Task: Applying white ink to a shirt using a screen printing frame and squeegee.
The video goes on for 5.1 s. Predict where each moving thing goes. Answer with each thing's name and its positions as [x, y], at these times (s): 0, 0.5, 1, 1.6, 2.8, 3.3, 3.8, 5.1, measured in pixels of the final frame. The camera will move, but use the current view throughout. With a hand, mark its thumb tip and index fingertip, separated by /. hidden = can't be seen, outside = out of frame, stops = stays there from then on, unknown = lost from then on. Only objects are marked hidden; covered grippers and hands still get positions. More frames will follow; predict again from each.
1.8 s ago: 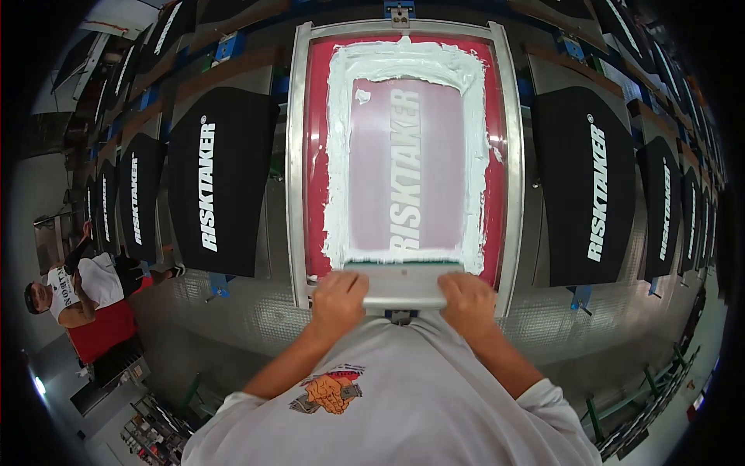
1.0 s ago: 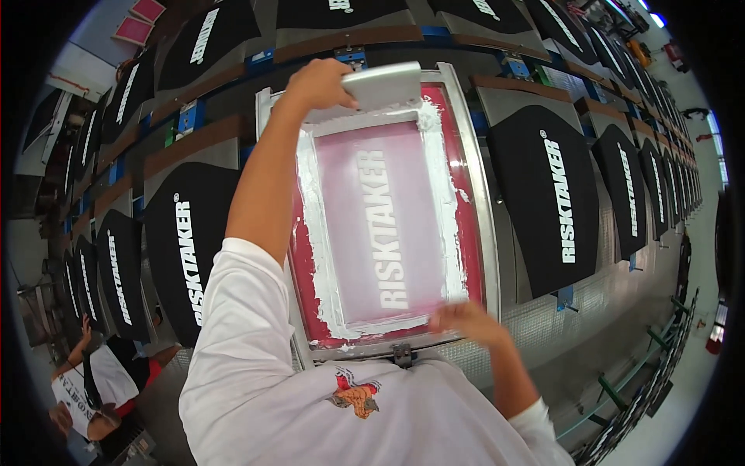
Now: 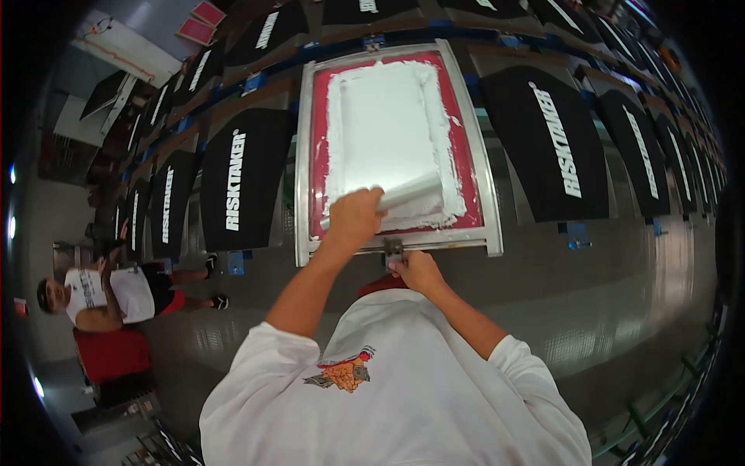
aluminum screen printing frame with red mesh: [388, 142] [402, 149] [449, 142] [467, 145] [466, 153] [469, 150] [471, 152] [462, 148]
metal-handled squeegee: [390, 200] [327, 175] [389, 164] [409, 158] [473, 105] [505, 89] [452, 73] [469, 136]
left hand: [381, 208]/[374, 198] [324, 171]/[323, 171] [393, 164]/[385, 161] [407, 156]/[401, 156] [455, 96]/[469, 95] [495, 77]/[510, 85] [451, 80]/[445, 67] [454, 142]/[467, 128]
right hand: [391, 264]/[400, 270] [504, 198]/[506, 205] [557, 201]/[547, 212] [568, 203]/[561, 216] [484, 281]/[486, 282] [487, 285]/[487, 284] [487, 280]/[491, 283] [487, 275]/[494, 277]

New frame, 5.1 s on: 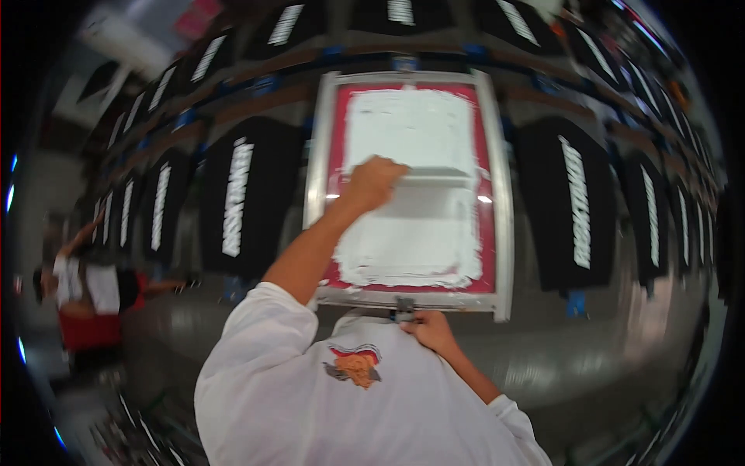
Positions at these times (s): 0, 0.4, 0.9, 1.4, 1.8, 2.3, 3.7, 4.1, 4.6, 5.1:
aluminum screen printing frame with red mesh: [409, 186] [433, 187] [417, 184] [418, 181] [419, 184] stops
metal-handled squeegee: [407, 178] [372, 196] [345, 206] [366, 209] [374, 174] [411, 114] [408, 293] [421, 126] [422, 184] [414, 291]
left hand: [389, 183]/[407, 169] [383, 213]/[363, 193] [343, 225]/[331, 204] [366, 224]/[353, 204] [374, 187]/[360, 172] [392, 124]/[405, 106] [362, 285]/[368, 276] [386, 131]/[382, 122] [381, 188]/[384, 176] [368, 282]/[375, 276]
right hand: [404, 325]/[413, 328] [420, 315]/[426, 319] [408, 313]/[411, 315] [409, 315]/[415, 319] [408, 319]/[416, 324] [410, 329]/[415, 330] [451, 285]/[448, 283] [460, 137]/[456, 131] [465, 185]/[457, 179] [459, 289]/[450, 278]

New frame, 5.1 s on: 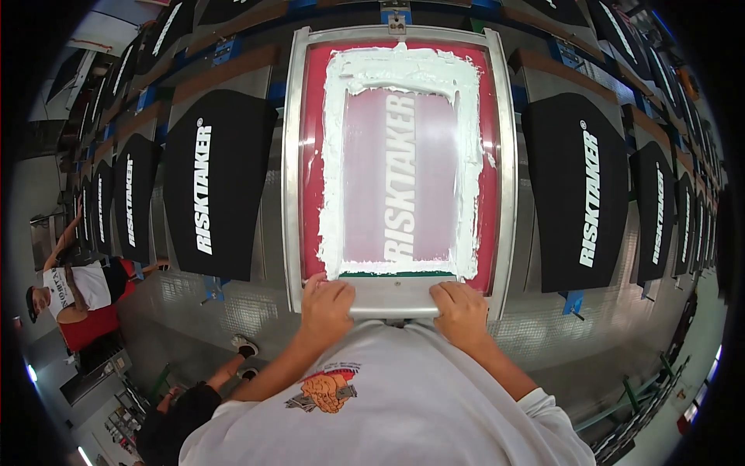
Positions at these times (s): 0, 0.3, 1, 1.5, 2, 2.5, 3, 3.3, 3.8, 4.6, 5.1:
aluminum screen printing frame with red mesh: [399, 169] [399, 169] [398, 166] [404, 160] [405, 171] [404, 171] [555, 188] [564, 189] [563, 186] [563, 186] [573, 195]
metal-handled squeegee: [395, 297] [398, 122] [410, 37] [395, 203] [360, 210] [303, 205] [493, 196] [522, 202] [525, 199] [598, 203] [585, 278]
left hand: [343, 290]/[351, 283] [350, 130]/[352, 119] [394, 53]/[397, 34] [381, 206]/[394, 192] [357, 218]/[335, 198] [294, 207]/[292, 199] [496, 200]/[478, 187] [528, 205]/[510, 194] [530, 201]/[514, 188] [585, 206]/[596, 195] [571, 285]/[582, 271]
right hand: [444, 291]/[435, 281] [450, 128]/[441, 119] [398, 327]/[401, 328] [385, 312]/[388, 309] [392, 314]/[395, 313] [510, 260]/[498, 261] [609, 272]/[594, 273] [615, 262]/[601, 264] [614, 263]/[605, 263] [555, 311]/[552, 307] [563, 314]/[560, 310]

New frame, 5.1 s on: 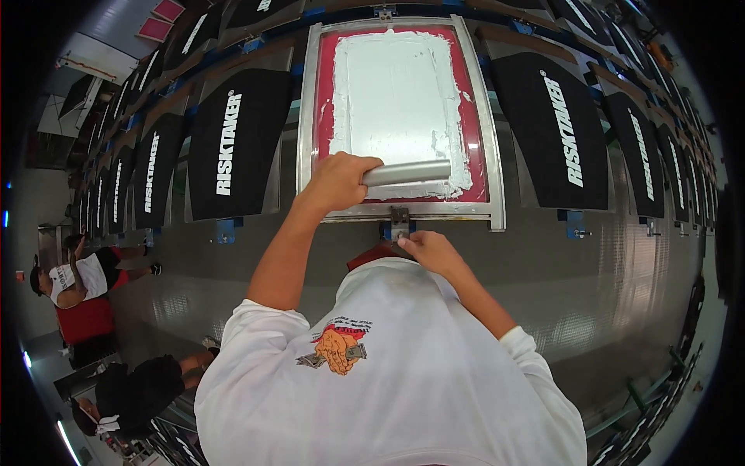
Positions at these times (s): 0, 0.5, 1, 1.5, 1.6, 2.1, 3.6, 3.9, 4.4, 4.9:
aluminum screen printing frame with red mesh: [396, 116] [394, 115] [394, 115] [394, 115] [394, 115] [394, 115] [396, 114] [398, 116] [406, 121] [547, 126]
metal-handled squeegee: [390, 177] [391, 208] [396, 102] [393, 58] [396, 55] [394, 119] [395, 204] [357, 130] [321, 141] [478, 114]
left hand: [359, 183]/[380, 169] [344, 202]/[349, 198] [349, 106]/[350, 100] [360, 69]/[360, 65] [360, 64]/[358, 60] [351, 130]/[356, 119] [389, 206]/[398, 194] [360, 130]/[338, 121] [312, 133]/[310, 134] [481, 107]/[467, 108]
right hand: [404, 241]/[409, 241] [436, 196]/[433, 196] [438, 117]/[434, 107] [436, 66]/[430, 62] [436, 62]/[430, 58] [438, 121]/[431, 115] [391, 235]/[398, 233] [399, 240]/[409, 244] [507, 177]/[503, 189] [609, 195]/[598, 205]

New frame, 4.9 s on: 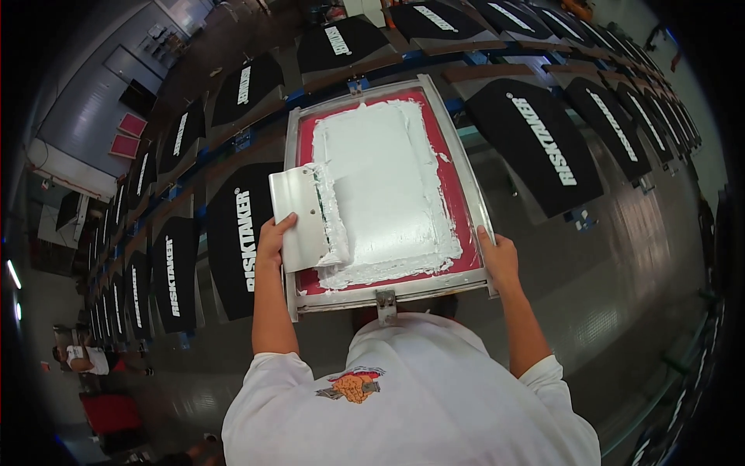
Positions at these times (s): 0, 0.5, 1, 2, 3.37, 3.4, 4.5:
aluminum screen printing frame with red mesh: [380, 191] [395, 181] stops
metal-handled squeegee: [302, 219] [330, 215] [366, 111] [416, 247] [391, 162] [385, 146] [375, 110]
left hand: [295, 215]/[295, 215] [324, 210]/[322, 211] [362, 124]/[365, 112] [395, 258]/[408, 242] [357, 194]/[358, 184] [351, 170]/[352, 162] [369, 116]/[368, 106]
right hand: [480, 228]/[481, 240] [494, 205]/[499, 214] [434, 309]/[440, 311] [434, 295]/[438, 288] [433, 167]/[424, 163] [422, 143]/[413, 140] [404, 113]/[401, 93]

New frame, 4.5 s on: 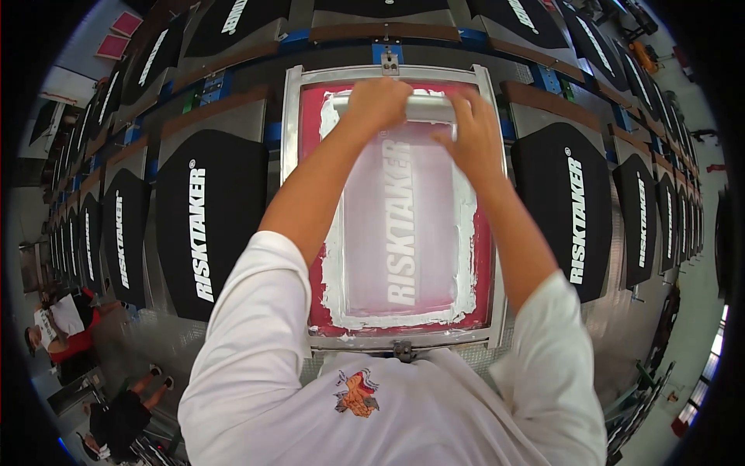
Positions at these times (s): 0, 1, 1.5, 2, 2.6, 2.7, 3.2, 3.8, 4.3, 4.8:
aluminum screen printing frame with red mesh: [396, 207] [390, 201] [386, 200] [448, 214] [558, 214] [557, 210] [568, 216] [559, 213] [569, 213] [569, 213]
metal-handled squeegee: [402, 107] [401, 330] [301, 244] [342, 250] [510, 222] [512, 222] [566, 147] [588, 240] [576, 294] [568, 195]
left hand: [390, 110]/[392, 92] [389, 329]/[399, 319] [296, 247]/[287, 238] [338, 255]/[326, 240] [517, 226]/[499, 216] [518, 227]/[500, 217] [565, 160]/[559, 136] [576, 247]/[584, 235] [559, 297]/[565, 288] [542, 197]/[545, 193]
right hand: [442, 132]/[452, 106] [388, 347]/[394, 338] [467, 322]/[471, 313] [538, 297]/[524, 295] [604, 270]/[592, 273] [604, 265]/[592, 268] [565, 326]/[559, 325] [551, 325]/[547, 322] [593, 293]/[599, 280] [587, 197]/[585, 196]

